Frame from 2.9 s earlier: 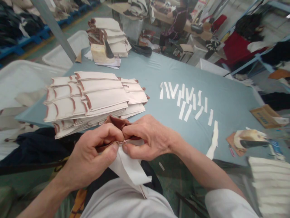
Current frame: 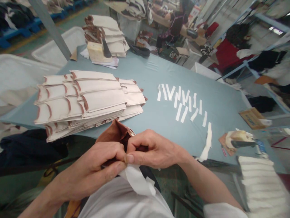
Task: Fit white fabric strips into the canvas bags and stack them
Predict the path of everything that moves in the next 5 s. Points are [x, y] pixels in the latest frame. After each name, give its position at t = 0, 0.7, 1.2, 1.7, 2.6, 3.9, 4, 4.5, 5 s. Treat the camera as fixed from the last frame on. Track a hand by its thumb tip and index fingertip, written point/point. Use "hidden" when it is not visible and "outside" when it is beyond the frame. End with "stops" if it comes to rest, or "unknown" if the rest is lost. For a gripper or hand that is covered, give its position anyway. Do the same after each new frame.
cream canvas bag with brown lining: [116, 140] [119, 156] [130, 163] [136, 167] [143, 194] [131, 214] [129, 210] [123, 190] [120, 179]
white fabric strip: [138, 180] [131, 192] [130, 204] [128, 191] outside outside outside outside [94, 205]
left hand: [122, 159]/[118, 172] [119, 175]/[96, 183] [127, 164]/[100, 173] [115, 161]/[104, 178] [143, 149]/[144, 156] [133, 156]/[122, 174] [132, 155]/[123, 172] [131, 153]/[124, 160] [133, 149]/[122, 154]
right hand: [124, 168]/[136, 163] [137, 161]/[142, 161] [141, 157]/[148, 148] [147, 149]/[151, 147] [154, 169]/[157, 154] [135, 190]/[144, 164] [134, 182]/[142, 162] [128, 160]/[140, 154] [129, 154]/[136, 148]

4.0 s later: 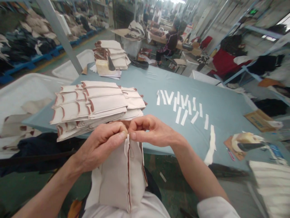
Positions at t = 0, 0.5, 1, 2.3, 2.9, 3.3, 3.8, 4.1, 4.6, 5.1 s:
cream canvas bag with brown lining: [120, 170] [117, 161] [116, 154] [115, 155] [116, 153] [114, 151] [115, 148] stops
white fabric strip: [94, 189] [93, 177] [94, 169] [95, 172] [96, 168] [95, 167] [96, 164] [95, 160] stops
left hand: [125, 133]/[117, 147] [125, 136]/[120, 142] [127, 133]/[119, 139] [125, 133]/[117, 140] [125, 131]/[115, 138] [124, 130]/[117, 136] [124, 130]/[115, 135] [121, 129]/[117, 140] [118, 131]/[114, 141] [119, 131]/[119, 141]
right hand: [122, 144]/[133, 140] [121, 137]/[132, 136] [123, 136]/[130, 134] [128, 132]/[127, 131] [127, 130]/[126, 133] [127, 129]/[127, 133] [125, 130]/[126, 132] [124, 131]/[123, 133] [124, 129]/[122, 135] [124, 131]/[127, 134]

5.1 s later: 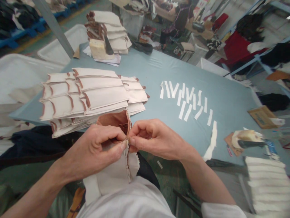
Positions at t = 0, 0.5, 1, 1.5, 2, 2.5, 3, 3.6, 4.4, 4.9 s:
cream canvas bag with brown lining: [116, 165] [118, 168] [116, 162] [116, 158] [114, 156] [114, 158] [113, 162] [119, 162] stops
white fabric strip: [91, 188] [93, 192] [92, 186] [94, 180] [92, 180] [92, 184] [90, 185] hidden hidden hidden
left hand: [122, 142]/[122, 154] [123, 142]/[122, 154] [124, 140]/[120, 151] [125, 136]/[120, 145] [127, 133]/[119, 141] [123, 133]/[123, 141] [126, 140]/[120, 146] [126, 137]/[121, 147] [127, 139]/[119, 148] [126, 139]/[122, 145]
right hand: [128, 143]/[131, 146] [132, 144]/[134, 148] [125, 145]/[132, 141] [126, 139]/[129, 137] [129, 131]/[131, 133] [128, 134]/[130, 139] [128, 144]/[130, 142] [128, 139]/[130, 142] [126, 142]/[129, 142] [129, 140]/[132, 142]

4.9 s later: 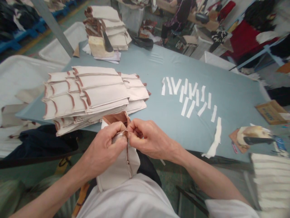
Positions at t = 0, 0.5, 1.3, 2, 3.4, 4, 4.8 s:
cream canvas bag with brown lining: [119, 159] [117, 155] [117, 154] [115, 154] [106, 149] [105, 142] [102, 143]
left hand: [126, 136]/[122, 143] [127, 135]/[120, 141] [130, 132]/[121, 141] [123, 135]/[113, 140] [111, 120]/[104, 131] [112, 114]/[111, 129] [105, 115]/[105, 130]
right hand: [129, 137]/[132, 139] [128, 135]/[131, 137] [120, 134]/[132, 133] [123, 130]/[126, 131] [113, 128]/[113, 130] [106, 124]/[114, 128] [105, 127]/[116, 135]

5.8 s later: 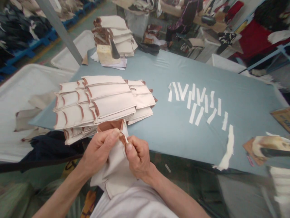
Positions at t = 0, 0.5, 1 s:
cream canvas bag with brown lining: [116, 161] [112, 167] [111, 172]
left hand: [123, 135]/[119, 148] [124, 144]/[114, 157] [118, 146]/[108, 157]
right hand: [126, 144]/[131, 155] [119, 150]/[129, 158] [113, 154]/[122, 157]

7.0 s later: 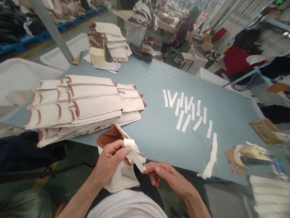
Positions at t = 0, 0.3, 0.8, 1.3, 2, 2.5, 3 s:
cream canvas bag with brown lining: [121, 163] [118, 166] [113, 160] [99, 162] [82, 166] [85, 178] [79, 184]
white fabric strip: [135, 154] [131, 153] [125, 153] [116, 163] [92, 174] [110, 162] [100, 165]
left hand: [131, 148]/[133, 152] [127, 148]/[128, 150] [125, 160]/[128, 163] [116, 172]/[115, 188] [105, 171]/[103, 170] [88, 159]/[91, 169] [85, 172]/[83, 184]
right hand: [154, 167]/[143, 174] [151, 166]/[141, 176] [157, 145]/[151, 148] [113, 155]/[111, 156] [87, 175]/[86, 163] [110, 156]/[114, 158] [98, 165]/[102, 170]

